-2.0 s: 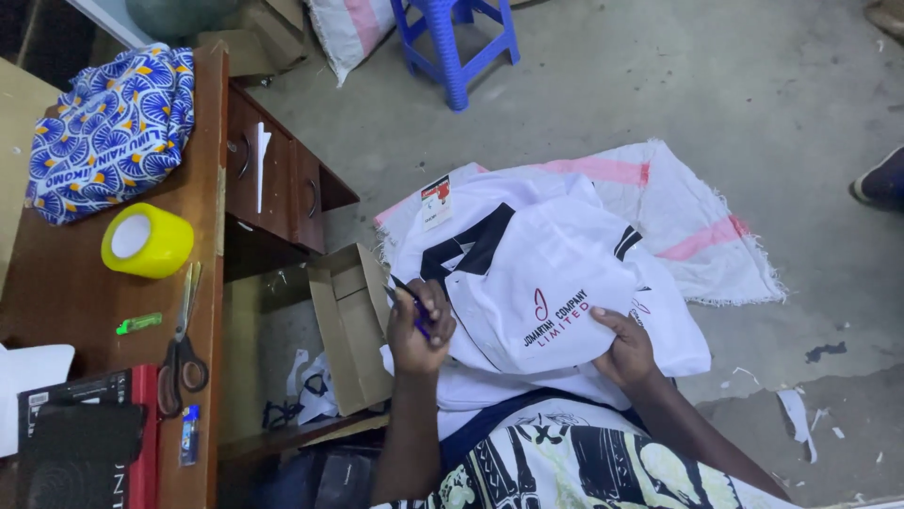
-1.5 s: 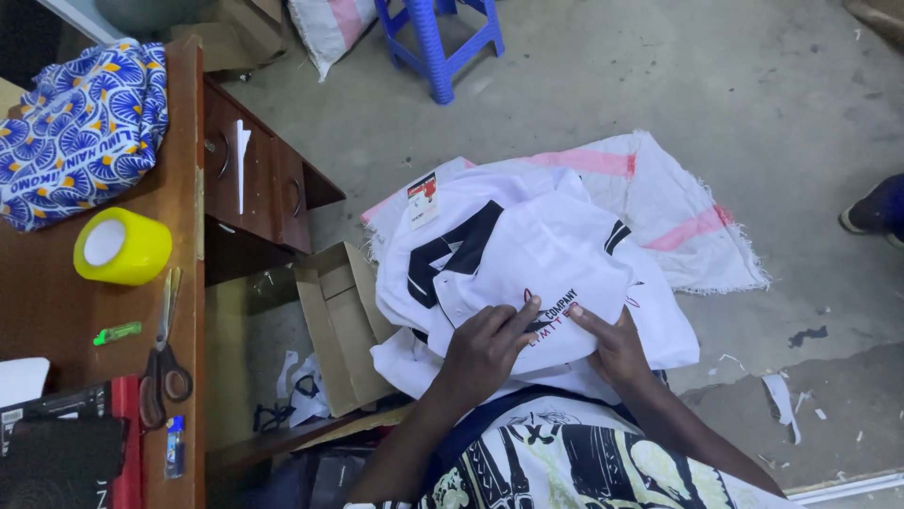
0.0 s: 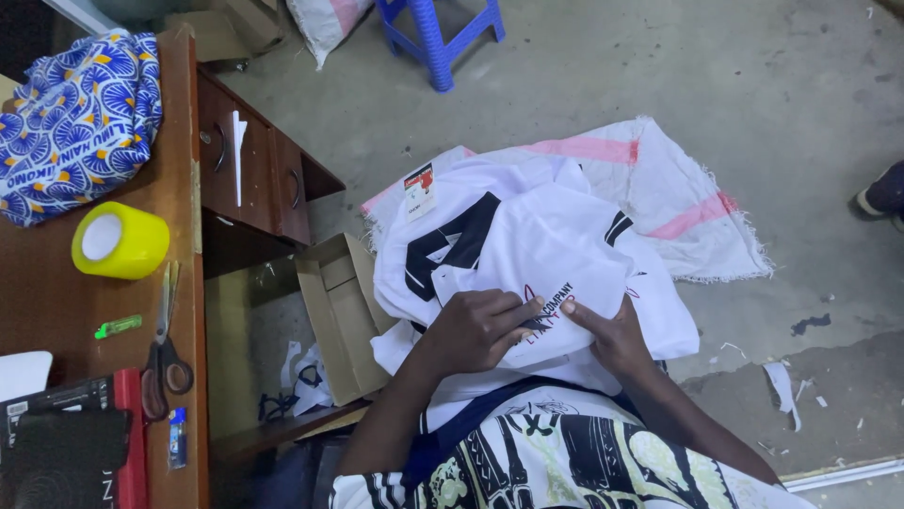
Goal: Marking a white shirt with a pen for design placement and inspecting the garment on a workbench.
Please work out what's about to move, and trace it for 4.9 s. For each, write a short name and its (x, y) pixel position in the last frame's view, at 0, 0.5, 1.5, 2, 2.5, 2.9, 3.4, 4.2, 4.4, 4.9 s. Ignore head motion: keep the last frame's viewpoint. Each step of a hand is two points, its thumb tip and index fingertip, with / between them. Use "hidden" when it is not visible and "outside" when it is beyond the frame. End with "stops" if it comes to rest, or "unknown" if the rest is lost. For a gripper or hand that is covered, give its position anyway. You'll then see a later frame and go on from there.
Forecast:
small purple thread snips: (535, 320) (535, 314) hidden hidden hidden hidden hidden (429, 360) (475, 289) (482, 279)
white polo shirt with logo: (523, 273) (523, 282) (563, 386) (534, 372) (543, 372) (563, 393) (590, 316) stops
white polo shirt with logo: hidden hidden (457, 255) (471, 210) (474, 207) (461, 185) (542, 231) (515, 240) (511, 221) (480, 166)
left hand: (530, 331)/(542, 305) (533, 322)/(542, 297) (486, 347)/(514, 337) (491, 225)/(497, 218) (444, 189)/(449, 184) (482, 231)/(497, 228) (365, 278)/(377, 265) (461, 367)/(472, 349) (509, 285)/(483, 232) (498, 284)/(457, 243)
right hand: (558, 299)/(562, 294) (557, 303)/(563, 294) (513, 271)/(502, 235) (505, 341)/(505, 318) (514, 326)/(510, 311) (529, 319)/(535, 285) (565, 306)/(565, 266) (631, 213)/(597, 181) (609, 166)/(570, 120) outside

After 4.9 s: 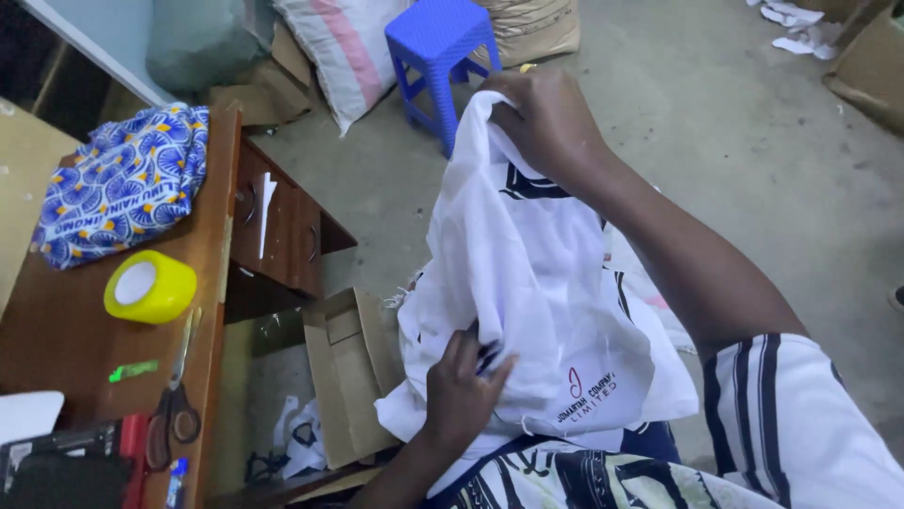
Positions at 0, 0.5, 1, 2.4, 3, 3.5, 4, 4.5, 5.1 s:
small purple thread snips: (487, 356) (316, 354) (455, 368) (520, 395) (522, 395) (521, 393) (520, 408) (533, 411) (522, 404)
white polo shirt with logo: (494, 254) (468, 287) (509, 329) (502, 329) (501, 333) (503, 330) (504, 332) stops
left hand: (503, 363)/(467, 320) (327, 357)/(335, 336) (466, 375)/(461, 336) (534, 406)/(537, 378) (532, 399)/(529, 375) (533, 400)/(528, 369) (536, 396)/(538, 391) (538, 400)/(543, 384) (544, 421)/(533, 395)
right hand: (502, 109)/(485, 99) (628, 362)/(589, 338) (586, 322)/(611, 298) (573, 363)/(582, 357) (566, 372)/(572, 363) (565, 366)/(569, 358) (574, 363)/(568, 362) (568, 366)/(568, 357) (559, 377)/(557, 364)

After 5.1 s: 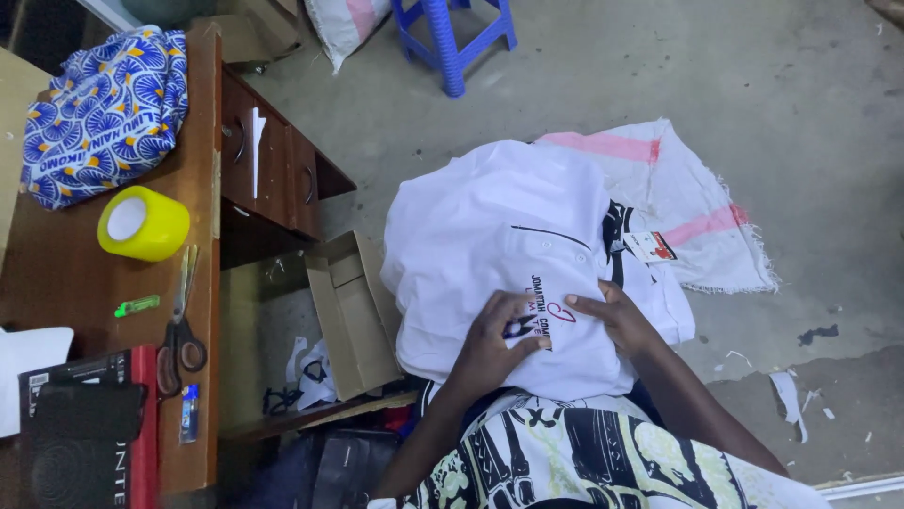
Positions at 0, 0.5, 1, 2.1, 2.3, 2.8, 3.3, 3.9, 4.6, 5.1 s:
small purple thread snips: (520, 327) (526, 312) (531, 312) (537, 315) (538, 313) (538, 314) (543, 332) (548, 326) (550, 326) (536, 324)
left hand: (542, 341)/(530, 317) (523, 318)/(532, 298) (529, 316)/(534, 309) (534, 322)/(548, 303) (543, 323)/(546, 301) (545, 317)/(544, 306) (558, 333)/(550, 311) (563, 328)/(552, 309) (564, 329)/(555, 311) (550, 323)/(540, 309)
right hand: (557, 300)/(556, 288) (559, 297)/(555, 287) (554, 300)/(553, 289) (557, 289)/(561, 292) (556, 291)/(562, 292) (553, 295)/(558, 292) (559, 287)/(562, 286) (556, 285)/(567, 284) (558, 282)/(565, 285) (572, 288)/(574, 286)

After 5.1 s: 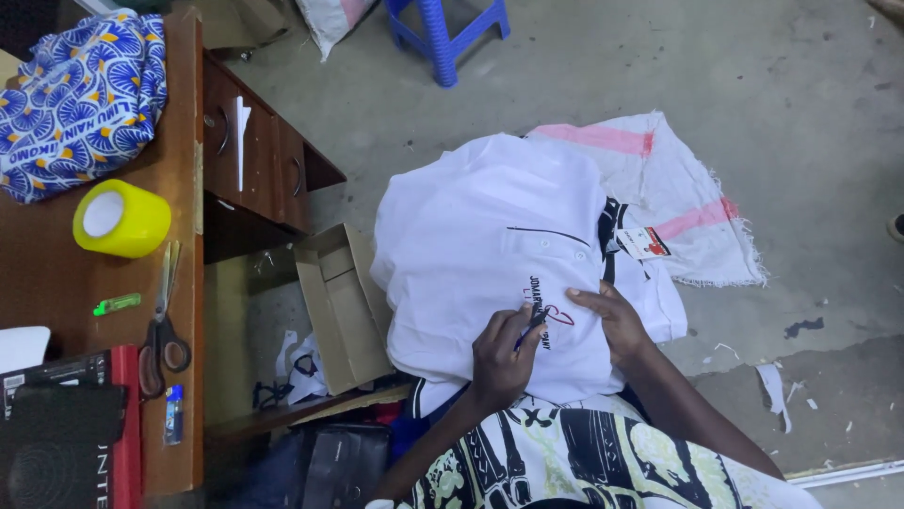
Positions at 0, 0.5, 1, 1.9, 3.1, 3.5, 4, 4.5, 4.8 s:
small purple thread snips: (530, 328) (525, 327) (525, 328) (518, 329) (514, 329) (515, 330) (492, 323) (514, 313) (505, 324)
left hand: (544, 327)/(534, 312) (540, 322)/(529, 306) (540, 320)/(530, 308) (532, 323)/(525, 308) (531, 327)/(521, 312) (531, 326)/(521, 310) (507, 322)/(496, 310) (524, 320)/(517, 309) (523, 322)/(513, 306)
right hand: (566, 290)/(568, 287) (568, 290)/(569, 286) (569, 295)/(572, 287) (578, 298)/(579, 291) (563, 300)/(553, 287) (565, 298)/(558, 286) (564, 299)/(548, 286) stops

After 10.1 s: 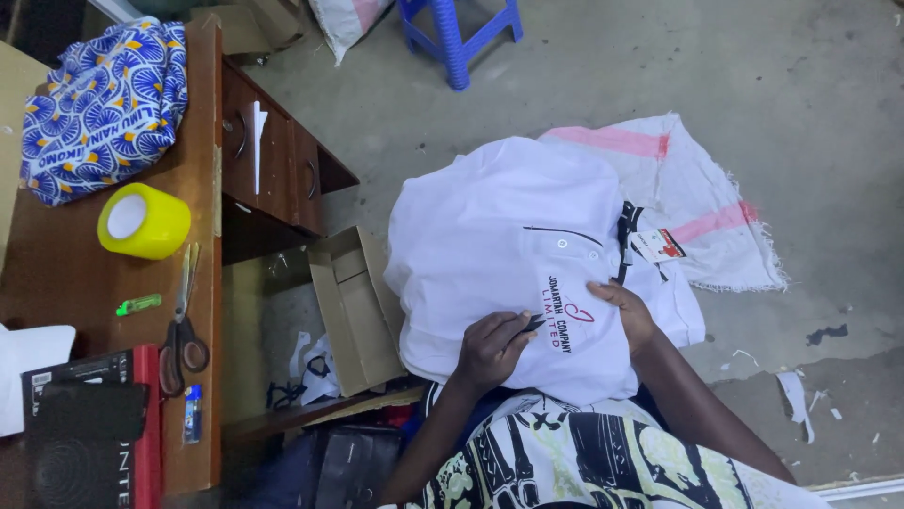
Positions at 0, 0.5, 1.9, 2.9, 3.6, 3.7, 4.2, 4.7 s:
small purple thread snips: (530, 325) (533, 331) (539, 324) (555, 353) (544, 323) (548, 320) (547, 319) (539, 332)
left hand: (535, 330)/(533, 316) (538, 333)/(537, 321) (541, 328)/(541, 320) (559, 359)/(558, 339) (549, 328)/(547, 313) (548, 327)/(548, 318) (548, 326)/(547, 315) (545, 338)/(541, 323)
right hand: (583, 287)/(567, 282) (586, 285)/(572, 283) (596, 286)/(594, 284) (585, 281)/(581, 275) (593, 278)/(585, 276) (594, 280)/(585, 278) (582, 285)/(577, 282) (587, 282)/(577, 279)

